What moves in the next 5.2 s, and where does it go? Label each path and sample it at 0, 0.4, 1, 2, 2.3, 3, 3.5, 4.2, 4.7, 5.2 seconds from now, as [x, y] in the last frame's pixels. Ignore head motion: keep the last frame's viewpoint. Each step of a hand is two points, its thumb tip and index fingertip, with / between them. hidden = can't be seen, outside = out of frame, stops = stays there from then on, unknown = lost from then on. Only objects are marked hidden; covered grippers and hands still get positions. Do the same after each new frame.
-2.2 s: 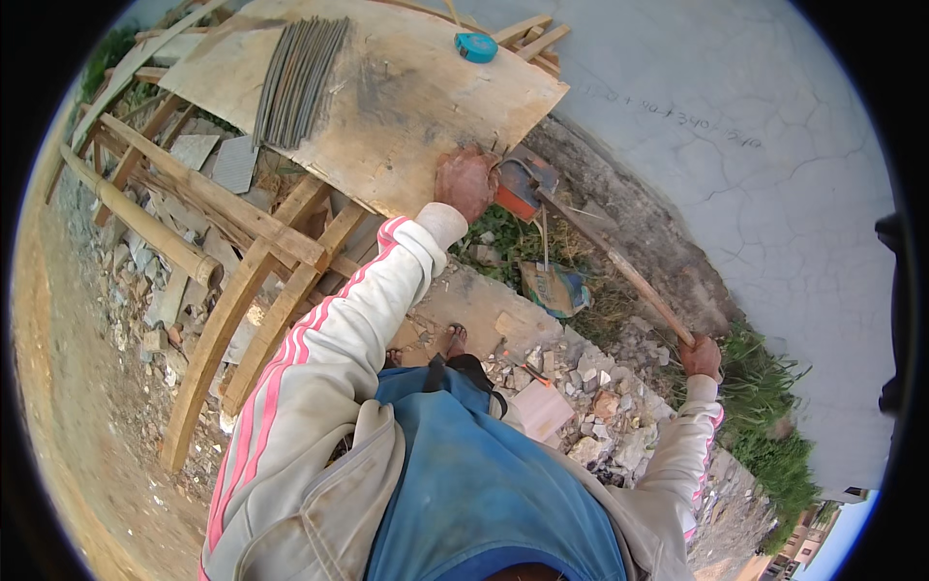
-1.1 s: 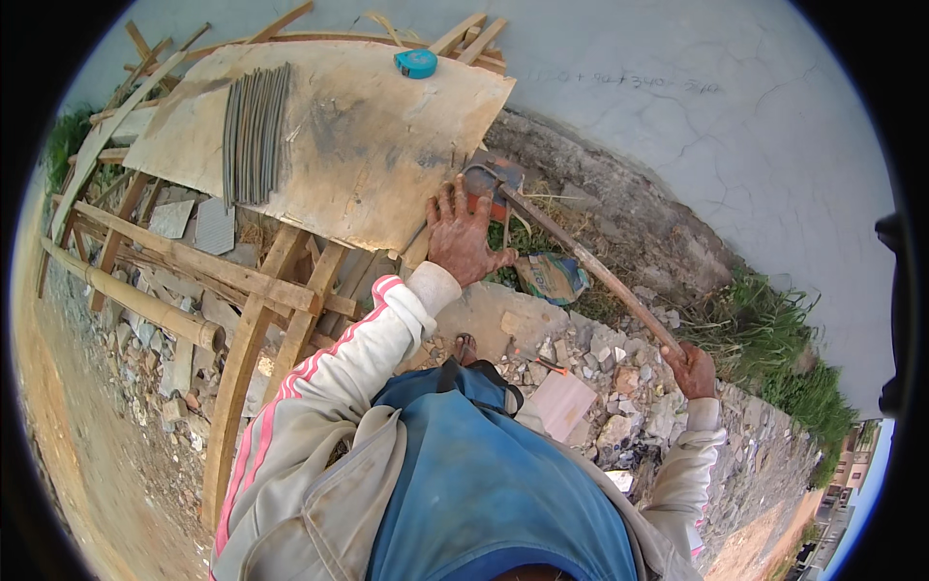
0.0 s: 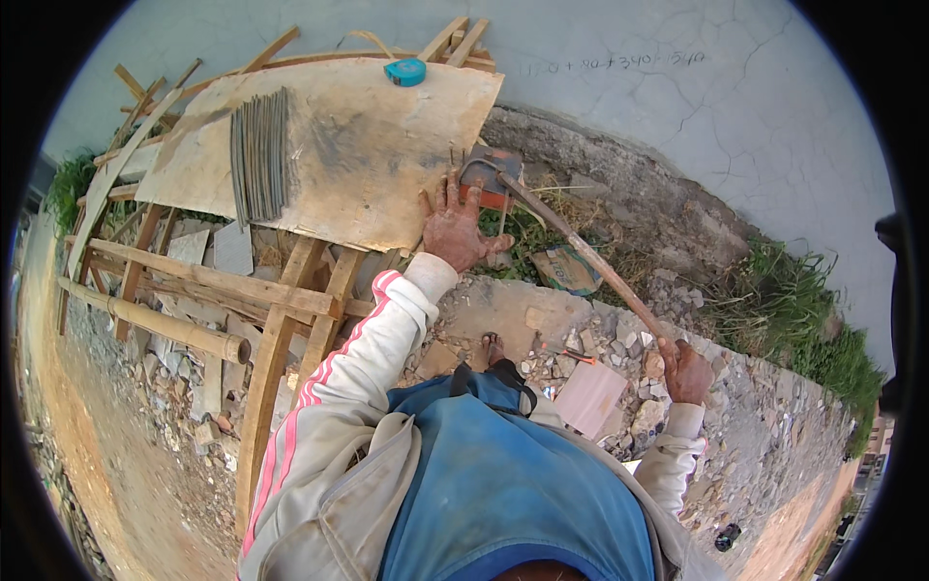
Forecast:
long rusty rebar bending wrench: [591, 259] [591, 253] [597, 262] [590, 283] [642, 238] [609, 248] [608, 205] [593, 196] [599, 187] [581, 199]
bent steel rebar stirrup: [491, 174] [489, 175] [493, 180] [485, 183] [484, 186] [507, 188] [481, 175] [471, 184] [464, 184] [471, 189]
left hand: [511, 241]/[473, 183] [511, 241]/[476, 185] [509, 236]/[486, 183] [455, 203]/[446, 177] [449, 186]/[443, 171] [514, 178]/[511, 175] [470, 184]/[468, 184] [432, 183]/[416, 174] [432, 178]/[427, 173] [435, 175]/[430, 174]
right hand: [660, 342]/[677, 343] [664, 336]/[678, 341] [653, 352]/[674, 362] [621, 378]/[634, 393] [620, 370]/[613, 385] [579, 304]/[582, 323] [586, 254]/[592, 274] [584, 250]/[588, 264] [605, 245]/[606, 249] [614, 232]/[619, 230]

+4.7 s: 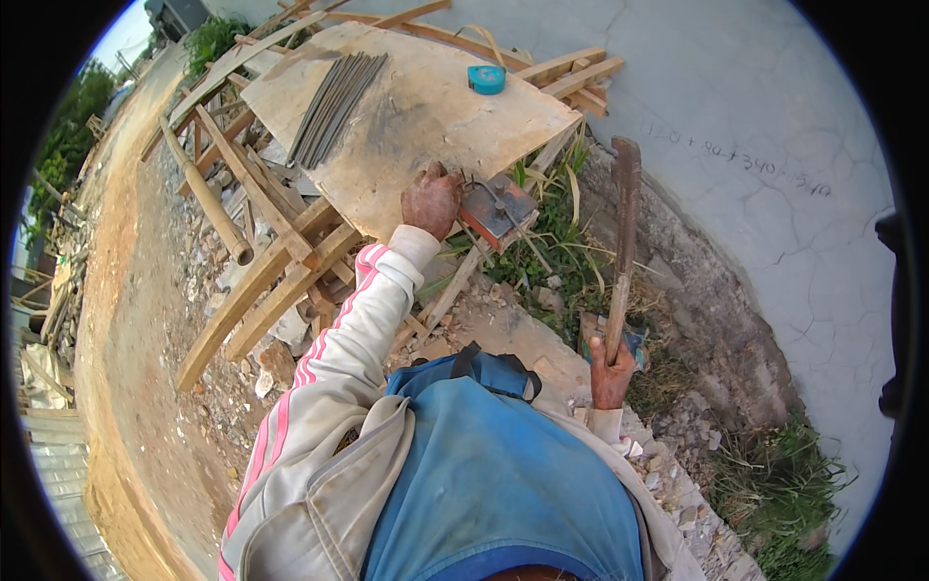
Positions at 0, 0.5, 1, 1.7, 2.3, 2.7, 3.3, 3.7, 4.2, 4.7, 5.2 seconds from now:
long rusty rebar bending wrench: [624, 273] [604, 277] [624, 266] [620, 233] [618, 248] [621, 252] [593, 307] [611, 321] [614, 337] [597, 338] [607, 337]
left hand: [456, 189]/[456, 183] [460, 188]/[458, 184] [461, 190]/[460, 187] [463, 191]/[460, 188] [464, 187]/[459, 186] [468, 184]/[464, 182] [470, 190]/[464, 183] [483, 250]/[469, 185] [488, 249]/[474, 186] stops
right hand: [593, 336]/[599, 341] [617, 328]/[628, 329] [643, 299]/[656, 299] [651, 243]/[662, 239] [650, 261]/[664, 262] [652, 271]/[663, 272] [609, 357]/[629, 356] [646, 398]/[663, 409] [632, 426]/[646, 439] [602, 443]/[627, 450] [614, 442]/[642, 452]

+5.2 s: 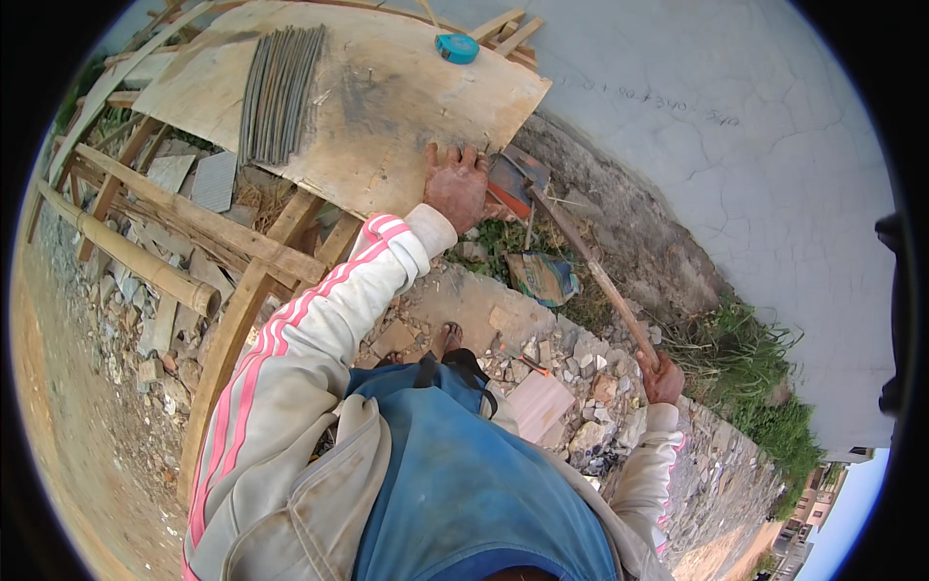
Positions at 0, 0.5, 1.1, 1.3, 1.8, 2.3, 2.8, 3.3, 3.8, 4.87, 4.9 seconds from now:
long rusty rebar bending wrench: [598, 273] [599, 279] [599, 276] [596, 276] [571, 308] [572, 300] [562, 303] [539, 300] [576, 260] [558, 288] [558, 289]
bent steel rebar stirrup: [511, 179] [513, 181] [513, 178] [513, 180] [509, 182] [507, 182] [507, 181] [482, 173] [496, 179] [501, 188] [503, 186]
left hand: [502, 213]/[477, 158] [505, 213]/[480, 158] [504, 213]/[478, 158] [504, 212]/[479, 158] [501, 211]/[477, 156] [494, 204]/[479, 156] [494, 206]/[474, 158] [465, 156]/[454, 148] [472, 163]/[463, 164] stops
right hand: [637, 354]/[655, 354] [634, 355]/[650, 357] [633, 354]/[648, 355] [632, 357]/[650, 357] [584, 398]/[602, 408] [594, 397]/[606, 398] [575, 403]/[587, 413] [542, 365]/[552, 364] [570, 319]/[576, 328] [578, 344]/[577, 360] [577, 347]/[576, 365]

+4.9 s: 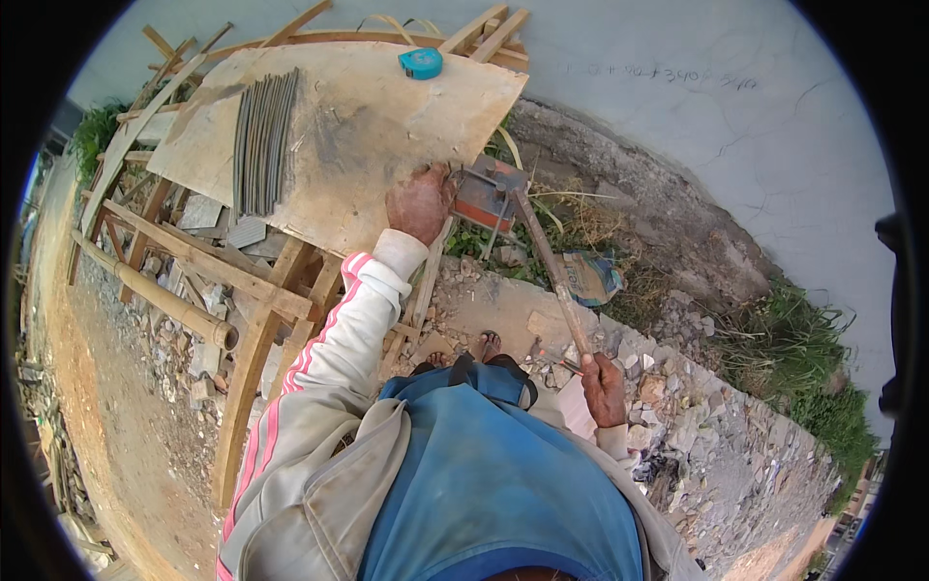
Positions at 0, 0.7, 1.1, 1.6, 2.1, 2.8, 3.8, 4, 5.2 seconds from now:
long rusty rebar bending wrench: [563, 293] [592, 289] [598, 288] [585, 293] [566, 301] [550, 306] [529, 199] [533, 169] [519, 142]
left hand: [451, 182]/[445, 177] [464, 173]/[458, 170] [466, 174]/[461, 170] [465, 173]/[459, 169] [466, 170]/[461, 166] [468, 167]/[462, 163] [453, 179]/[456, 179] [452, 167]/[451, 170] [443, 198]/[437, 189]
right hand: [584, 355]/[588, 373] [617, 348]/[620, 372] [623, 343]/[626, 369] [606, 351]/[610, 379] [578, 360]/[585, 385] [556, 368]/[563, 391] [502, 232]/[497, 241] [499, 221]/[499, 223] [510, 190]/[517, 199]

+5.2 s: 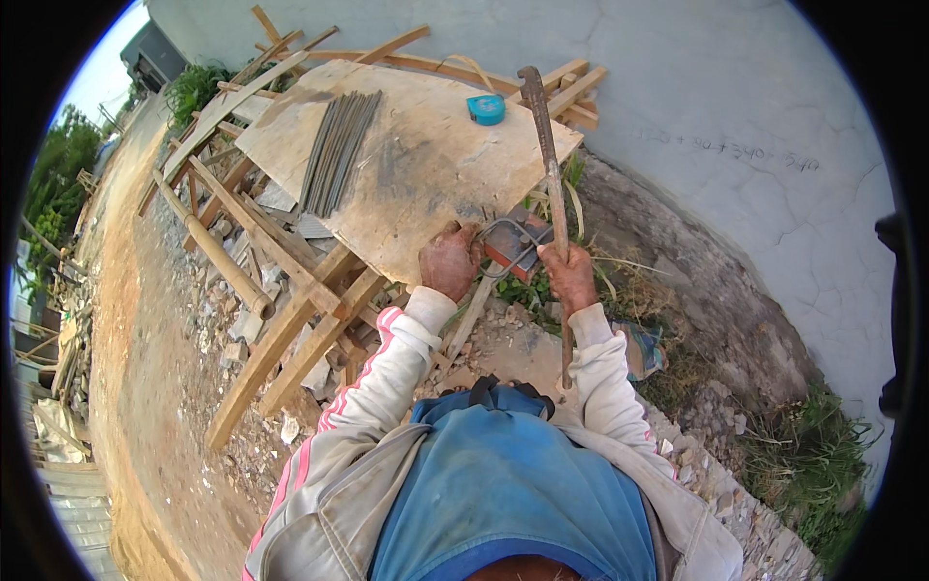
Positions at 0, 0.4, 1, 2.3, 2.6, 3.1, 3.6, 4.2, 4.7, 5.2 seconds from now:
long rusty rebar bending wrench: [557, 203] [548, 203] [548, 200] [651, 261] [645, 253] [643, 257] [645, 264] [630, 330] [578, 359] [586, 363]
bent steel rebar stirrup: [509, 245] [513, 244] [514, 244] [512, 244] [513, 243] [512, 243] [516, 244] [525, 239] [533, 240] [538, 241]
left hand: [477, 244]/[474, 234] [479, 244]/[481, 227] [484, 235]/[486, 224] [493, 232]/[492, 227] [491, 233]/[490, 227] [491, 233]/[490, 226] [494, 231]/[493, 225] [502, 227]/[500, 213] [509, 226]/[510, 216] [511, 225]/[514, 216]
right hand: [541, 248]/[546, 259] [537, 252]/[546, 256] [541, 249]/[551, 256] [658, 269]/[668, 263] [656, 258]/[666, 253] [652, 258]/[665, 259] [654, 261]/[665, 265] [627, 345]/[640, 349] [564, 385]/[588, 389] [578, 389]/[592, 397]

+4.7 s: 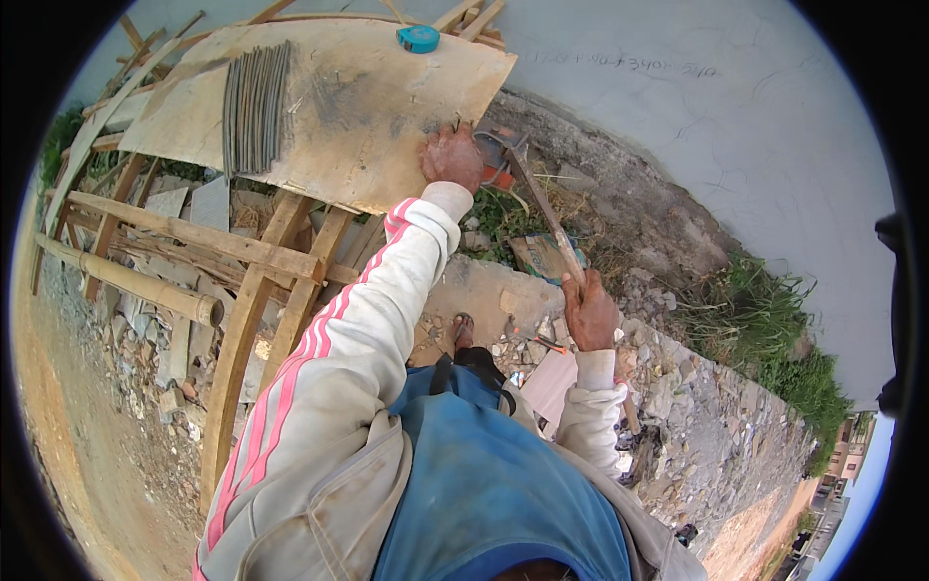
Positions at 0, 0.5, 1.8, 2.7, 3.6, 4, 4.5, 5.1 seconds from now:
long rusty rebar bending wrench: [568, 251] [573, 254] [528, 306] [516, 294] [539, 234] [564, 191] [580, 196] [595, 211]
bent steel rebar stirrup: [493, 153] [498, 153] [497, 154] [486, 147] [475, 159] [506, 120] [478, 154] [469, 154]
left hand: [468, 143]/[464, 134] [469, 142]/[467, 135] [475, 140]/[466, 129] [466, 142]/[460, 134] [465, 145]/[463, 151] [480, 112]/[487, 105] [447, 168]/[447, 154] [434, 145]/[429, 140]
right hand: [566, 278]/[583, 277] [577, 278]/[585, 285] [530, 424]/[527, 441] [512, 436]/[496, 445] [549, 304]/[560, 315] [568, 260]/[577, 270] [583, 266]/[590, 275] [597, 242]/[595, 250]

